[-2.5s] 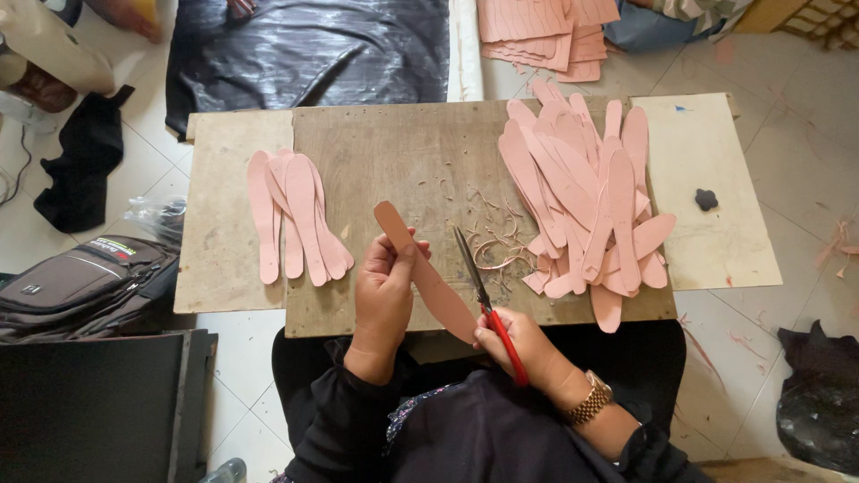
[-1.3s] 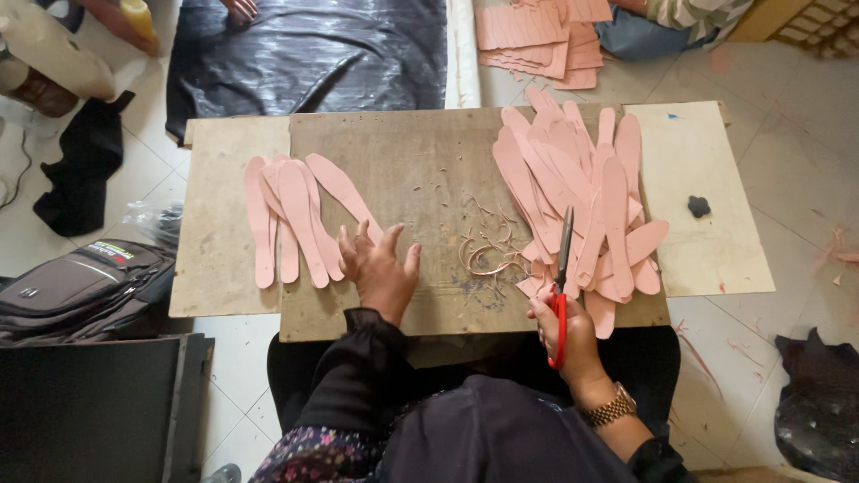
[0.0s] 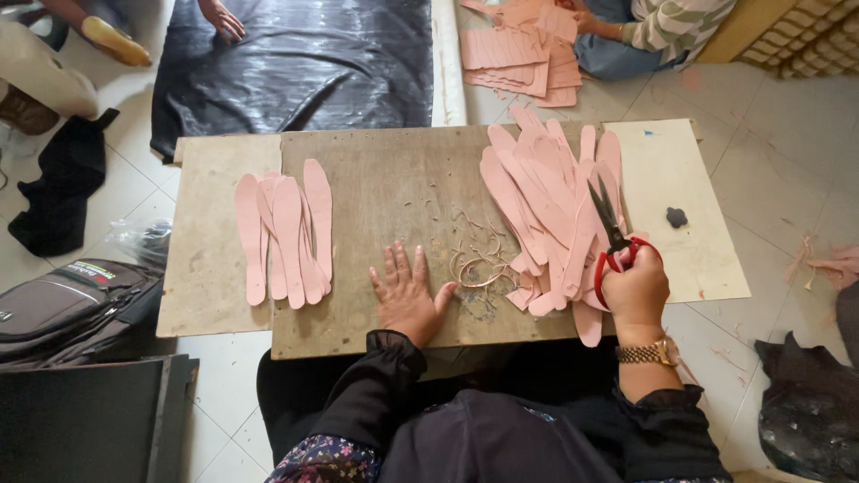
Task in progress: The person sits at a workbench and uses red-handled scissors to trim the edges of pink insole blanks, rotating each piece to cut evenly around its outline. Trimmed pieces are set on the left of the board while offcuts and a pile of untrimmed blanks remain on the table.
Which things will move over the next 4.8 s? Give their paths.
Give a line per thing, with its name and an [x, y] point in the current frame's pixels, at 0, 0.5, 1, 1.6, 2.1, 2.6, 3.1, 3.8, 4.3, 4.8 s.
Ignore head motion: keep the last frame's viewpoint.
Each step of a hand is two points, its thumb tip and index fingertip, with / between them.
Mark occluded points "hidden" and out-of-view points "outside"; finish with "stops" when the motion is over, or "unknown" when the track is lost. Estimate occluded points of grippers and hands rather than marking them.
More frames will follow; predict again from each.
red-handled scissors: [616, 241] [545, 274] [512, 295] [511, 308] [483, 331] [481, 328] [489, 323] [484, 333] stops
pink insole blank: [608, 228] [508, 253] [473, 273] [434, 243] [388, 227] [381, 222] [382, 221] [405, 233] stops
left hand: [453, 282]/[415, 244] [497, 296]/[498, 257] [470, 280]/[489, 278] [438, 263]/[445, 267] [428, 269]/[426, 262] [428, 271]/[424, 260] [437, 278]/[421, 253] [451, 292]/[441, 271] stops
right hand: [609, 257]/[625, 256] [510, 291]/[528, 290] [482, 313]/[496, 311] [476, 329]/[492, 328] [463, 350]/[465, 349] [463, 349]/[464, 346] [471, 341]/[466, 340] [466, 349]/[465, 351] [470, 345]/[466, 353] [472, 346]/[470, 360]

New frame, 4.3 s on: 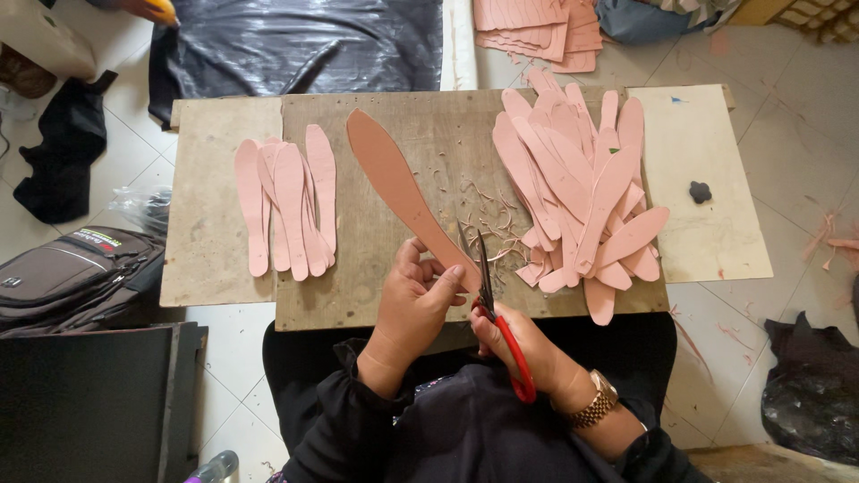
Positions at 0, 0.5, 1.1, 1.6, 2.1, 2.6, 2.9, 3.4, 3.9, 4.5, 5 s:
pink insole blank: [411, 205] [412, 205] [412, 205] [414, 206] [427, 210] [430, 211] [428, 212] [426, 213] [446, 224] [443, 224] [429, 234]
left hand: [458, 268]/[447, 240] [456, 268]/[446, 246] [453, 272]/[443, 242] [434, 261]/[440, 246] [455, 276]/[453, 260] [457, 276]/[454, 259] [455, 276]/[454, 257] [451, 271]/[452, 258] [463, 280]/[474, 280] [459, 273]/[466, 283] [440, 259]/[450, 265]
right hand: [476, 321]/[472, 328] [478, 322]/[476, 335] [475, 327]/[488, 346] [470, 329]/[484, 345] [472, 333]/[478, 341] [477, 326]/[480, 343] [476, 327]/[486, 348] [472, 328]/[494, 352] [481, 327]/[485, 348] [480, 318]/[491, 347] [466, 346]/[476, 347]

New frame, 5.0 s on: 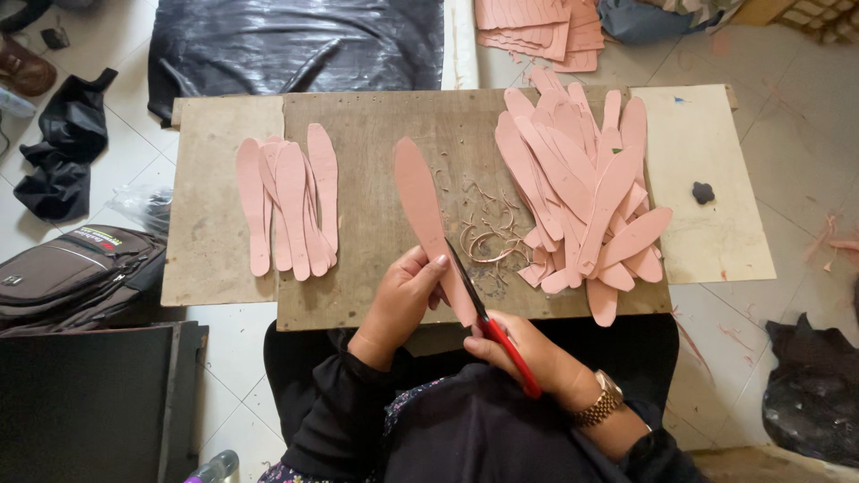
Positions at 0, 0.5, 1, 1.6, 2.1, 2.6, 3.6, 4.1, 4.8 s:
pink insole blank: [431, 233] [448, 240] [446, 242] [444, 243] [444, 240] [445, 240] [446, 241] [456, 246] [453, 256]
left hand: [441, 259]/[452, 265] [459, 268]/[470, 276] [452, 266]/[463, 279] [451, 267]/[463, 276] [451, 265]/[463, 275] [452, 265]/[465, 276] [454, 263]/[466, 273] [463, 269]/[473, 278] [454, 269]/[468, 279]
right hand: [467, 347]/[478, 347] [474, 338]/[474, 338] [475, 338]/[476, 338] [476, 341]/[482, 344] [475, 337]/[480, 339] [477, 333]/[485, 344] [472, 341]/[475, 343] [476, 329]/[475, 334] [477, 340]/[469, 329]

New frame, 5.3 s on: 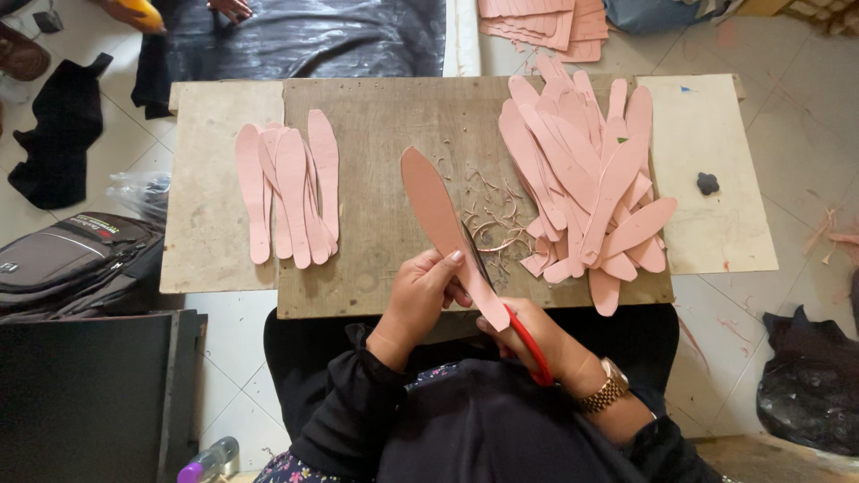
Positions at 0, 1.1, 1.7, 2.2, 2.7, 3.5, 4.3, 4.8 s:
pink insole blank: [452, 241] [457, 246] [445, 249] [462, 256] [459, 254] [467, 263] [456, 271] [473, 281]
left hand: [454, 256]/[465, 269] [457, 257]/[464, 275] [439, 248]/[447, 259] [457, 257]/[467, 268] [451, 252]/[462, 261] [458, 262]/[466, 276] [441, 253]/[450, 265] [453, 261]/[464, 270]

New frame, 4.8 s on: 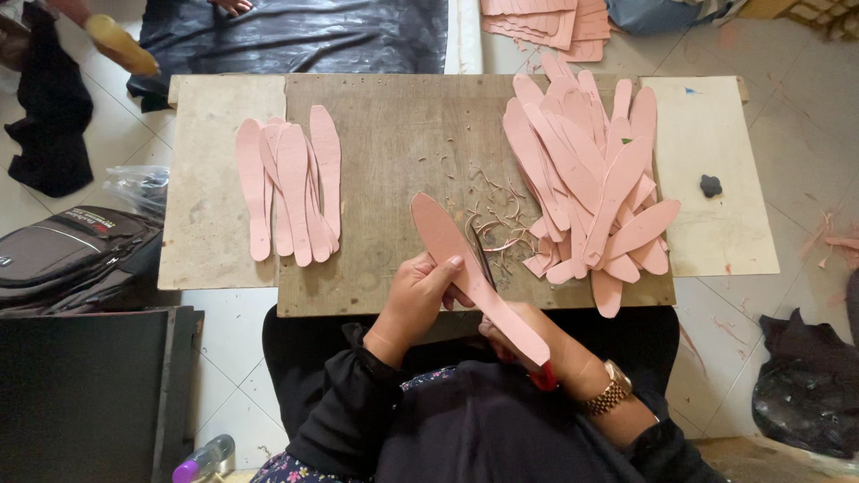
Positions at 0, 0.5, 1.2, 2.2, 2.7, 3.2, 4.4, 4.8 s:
pink insole blank: [474, 280] [468, 279] [480, 284] [475, 282] [470, 288] [486, 298] [495, 307] [492, 306]
right hand: [482, 328]/[489, 339] [480, 325]/[491, 339] [481, 323]/[486, 330] [481, 320]/[487, 332] [480, 327]/[493, 342] [482, 322]/[488, 334] [486, 313]/[475, 318] [488, 320]/[476, 323]

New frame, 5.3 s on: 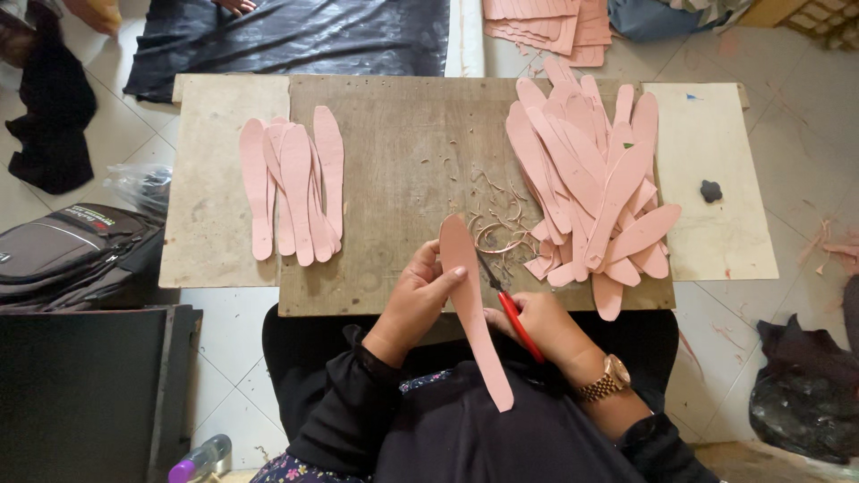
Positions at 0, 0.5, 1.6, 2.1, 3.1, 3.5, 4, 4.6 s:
pink insole blank: [472, 314] [469, 309] [475, 317] [474, 316] [483, 323] stops
left hand: [459, 270]/[460, 246] [448, 252]/[459, 244] [455, 246]/[455, 242] [450, 245]/[449, 239] [459, 252]/[458, 250] stops
right hand: [487, 314]/[507, 319] [487, 317]/[513, 332] [482, 313]/[472, 312] [478, 310]/[468, 315] [480, 315]/[475, 316] [483, 313]/[477, 320] [483, 307]/[477, 321] [484, 301]/[484, 313]

